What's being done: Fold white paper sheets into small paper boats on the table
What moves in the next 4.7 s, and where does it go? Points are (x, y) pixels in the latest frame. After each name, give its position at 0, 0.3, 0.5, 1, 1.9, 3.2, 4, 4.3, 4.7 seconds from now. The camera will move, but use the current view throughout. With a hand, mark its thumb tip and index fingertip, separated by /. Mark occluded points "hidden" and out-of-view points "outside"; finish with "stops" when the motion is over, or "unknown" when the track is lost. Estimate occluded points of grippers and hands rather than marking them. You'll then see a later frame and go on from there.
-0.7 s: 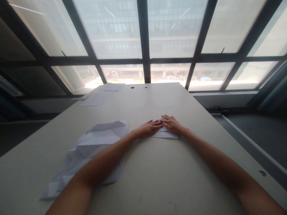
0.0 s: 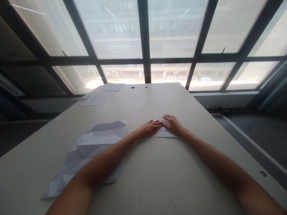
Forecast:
left hand: (159, 129)/(164, 125) (158, 128)/(163, 125) (159, 131)/(163, 127) (160, 136)/(164, 125) (157, 124)/(160, 124) (162, 134)/(164, 123) (162, 131)/(163, 120) stops
right hand: (164, 124)/(161, 118) (163, 125)/(161, 121) (163, 125)/(161, 121) (164, 124)/(162, 121) (167, 124)/(163, 125) (162, 124)/(158, 118) stops

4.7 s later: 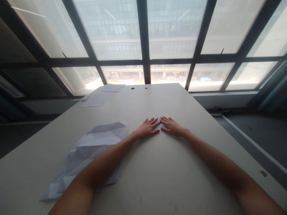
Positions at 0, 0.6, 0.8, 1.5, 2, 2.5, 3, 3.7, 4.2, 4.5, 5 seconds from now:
right hand: (161, 129)/(159, 119) (161, 131)/(158, 120) (161, 131)/(158, 120) (161, 131)/(158, 120) (161, 130)/(159, 119) (161, 130)/(158, 120) (162, 127)/(160, 120) (165, 122)/(165, 120) (164, 128)/(161, 120) (164, 128)/(161, 119) (164, 122)/(162, 122)

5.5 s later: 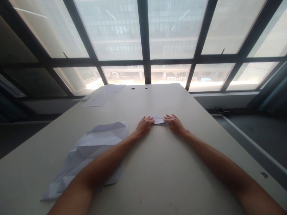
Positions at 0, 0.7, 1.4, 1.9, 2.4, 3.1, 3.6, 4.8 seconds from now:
left hand: (150, 123)/(156, 121) (160, 129)/(158, 120) (158, 129)/(161, 123) (154, 123)/(156, 122) (154, 123)/(152, 120) (153, 124)/(152, 119) (152, 122)/(152, 119) (152, 120)/(152, 120)
right hand: (169, 123)/(162, 121) (160, 127)/(159, 120) (164, 122)/(162, 122) (163, 124)/(164, 120) (163, 123)/(167, 120) (164, 123)/(168, 119) (167, 120)/(166, 119) (168, 118)/(168, 118)

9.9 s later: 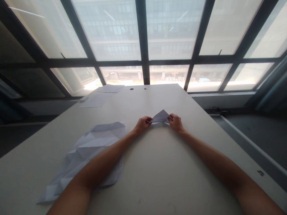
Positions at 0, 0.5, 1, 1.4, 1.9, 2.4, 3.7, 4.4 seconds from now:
left hand: (152, 123)/(153, 121) (150, 118)/(148, 117) (151, 119)/(150, 117) (152, 121)/(152, 121) stops
right hand: (168, 118)/(168, 118) (167, 118)/(166, 118) (168, 117)/(167, 118) (167, 118)/(166, 119) (173, 111)/(170, 115) (169, 120)/(170, 120) stops

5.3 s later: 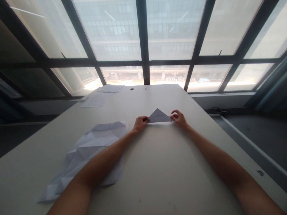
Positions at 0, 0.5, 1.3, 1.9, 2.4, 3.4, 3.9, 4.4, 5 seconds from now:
left hand: (150, 120)/(151, 120) (150, 119)/(150, 119) (151, 120)/(151, 120) (150, 120)/(151, 120) (149, 119)/(151, 119) (160, 131)/(160, 121) (156, 127)/(150, 119) (153, 124)/(146, 118) (155, 125)/(154, 119)
right hand: (170, 117)/(171, 115) (169, 117)/(169, 116) (168, 119)/(168, 122) (168, 119)/(168, 120) (169, 118)/(168, 119) (158, 127)/(159, 120) (162, 125)/(169, 118) (163, 125)/(170, 118) (161, 125)/(162, 120)

